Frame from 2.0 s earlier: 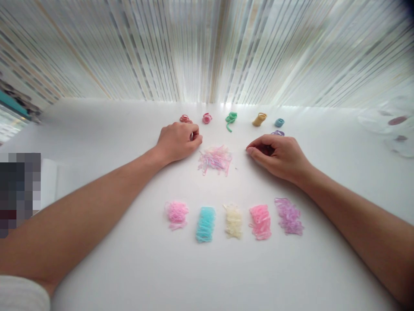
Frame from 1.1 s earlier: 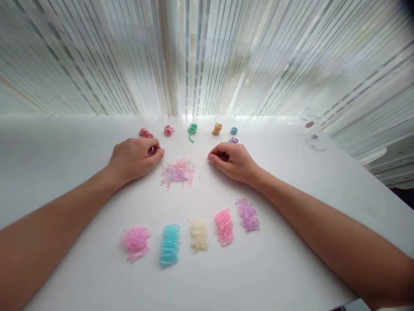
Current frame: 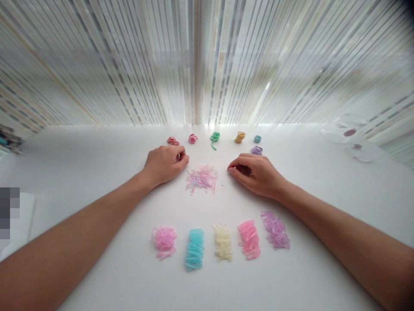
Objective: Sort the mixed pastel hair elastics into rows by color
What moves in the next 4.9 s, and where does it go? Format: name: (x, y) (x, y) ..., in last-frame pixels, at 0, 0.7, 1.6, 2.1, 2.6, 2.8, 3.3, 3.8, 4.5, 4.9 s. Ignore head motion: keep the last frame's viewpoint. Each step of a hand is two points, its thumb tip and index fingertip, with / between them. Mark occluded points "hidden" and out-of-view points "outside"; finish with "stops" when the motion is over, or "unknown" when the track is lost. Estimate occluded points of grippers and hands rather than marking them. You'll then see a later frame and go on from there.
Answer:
light purple hair elastic: hidden hidden hidden hidden (217, 177) (219, 178) (223, 178) (219, 178) (226, 177) (232, 174)
right hand: (231, 170)/(230, 173) (227, 167)/(224, 168) (223, 174)/(220, 179) (220, 173)/(217, 173) (223, 177)/(221, 178) (226, 179)/(225, 179) (233, 178)/(230, 178) (228, 180)/(224, 179) (230, 178)/(233, 180) (235, 177)/(238, 178)

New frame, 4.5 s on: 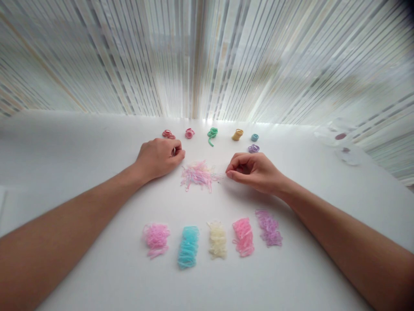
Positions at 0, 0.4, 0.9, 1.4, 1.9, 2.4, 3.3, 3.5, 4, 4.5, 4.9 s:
light purple hair elastic: (222, 175) (229, 172) (277, 164) (266, 210) (265, 210) (266, 209) hidden hidden hidden hidden hidden
right hand: (226, 176)/(229, 178) (232, 174)/(235, 175) (280, 168)/(283, 169) (270, 208)/(273, 211) (274, 214)/(275, 217) (276, 210)/(275, 212) (270, 197)/(278, 202) (268, 191)/(274, 195) (268, 183)/(269, 186) stops

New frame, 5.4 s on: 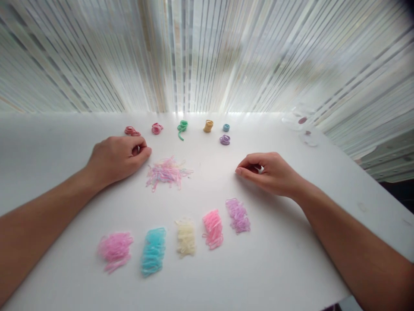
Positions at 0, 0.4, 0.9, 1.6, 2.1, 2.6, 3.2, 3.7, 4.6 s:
pale yellow hair elastic: hidden hidden hidden hidden hidden hidden (177, 166) (178, 159) (168, 196)
right hand: (237, 172)/(240, 176) (238, 166)/(243, 173) (222, 148)/(224, 156) (182, 154)/(180, 154) (181, 164)/(170, 164) (182, 160)/(178, 159) (180, 165)/(180, 168) (180, 157)/(182, 160) (173, 194)/(174, 199)

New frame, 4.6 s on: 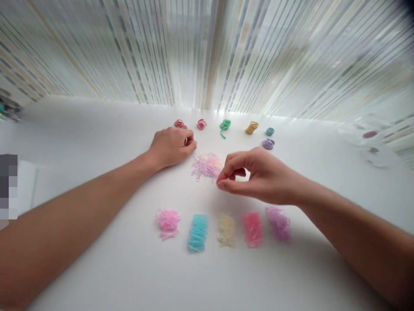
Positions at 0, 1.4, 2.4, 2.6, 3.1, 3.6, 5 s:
light blue hair elastic: hidden hidden (213, 156) (214, 154) (225, 149) (223, 151) (201, 221)
right hand: (222, 184)/(222, 189) (232, 155)/(229, 156) (219, 155)/(215, 157) (221, 154)/(217, 156) (229, 147)/(229, 150) (230, 151)/(228, 153) (212, 217)/(209, 227)

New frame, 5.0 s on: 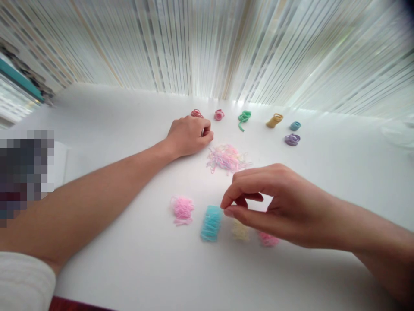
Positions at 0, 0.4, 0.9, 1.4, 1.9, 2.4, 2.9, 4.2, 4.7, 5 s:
light blue hair elastic: (218, 211) (210, 220) (210, 222) hidden hidden hidden hidden hidden hidden hidden
pale yellow hair elastic: hidden hidden hidden hidden hidden (243, 151) (247, 148) (242, 209) hidden hidden
right hand: (229, 208)/(226, 217) (223, 220)/(218, 229) (223, 221)/(218, 230) (249, 163)/(247, 171) (253, 145)/(251, 147) (249, 152)/(245, 152) (252, 150)/(253, 152) (253, 207)/(247, 214) (259, 151)/(256, 153) (256, 163)/(253, 164)

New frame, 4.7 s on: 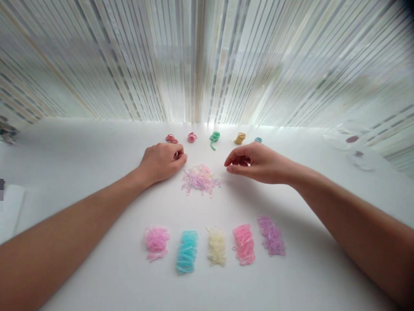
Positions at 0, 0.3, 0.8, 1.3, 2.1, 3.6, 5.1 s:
translucent pastel hair elastic: hidden hidden (220, 179) (222, 177) (222, 179) (219, 175) (219, 171)
right hand: (228, 170)/(228, 171) (228, 181)/(227, 182) (228, 181)/(227, 183) (230, 179)/(230, 182) (223, 183)/(230, 183) (224, 175)/(226, 176) (225, 170)/(225, 173)

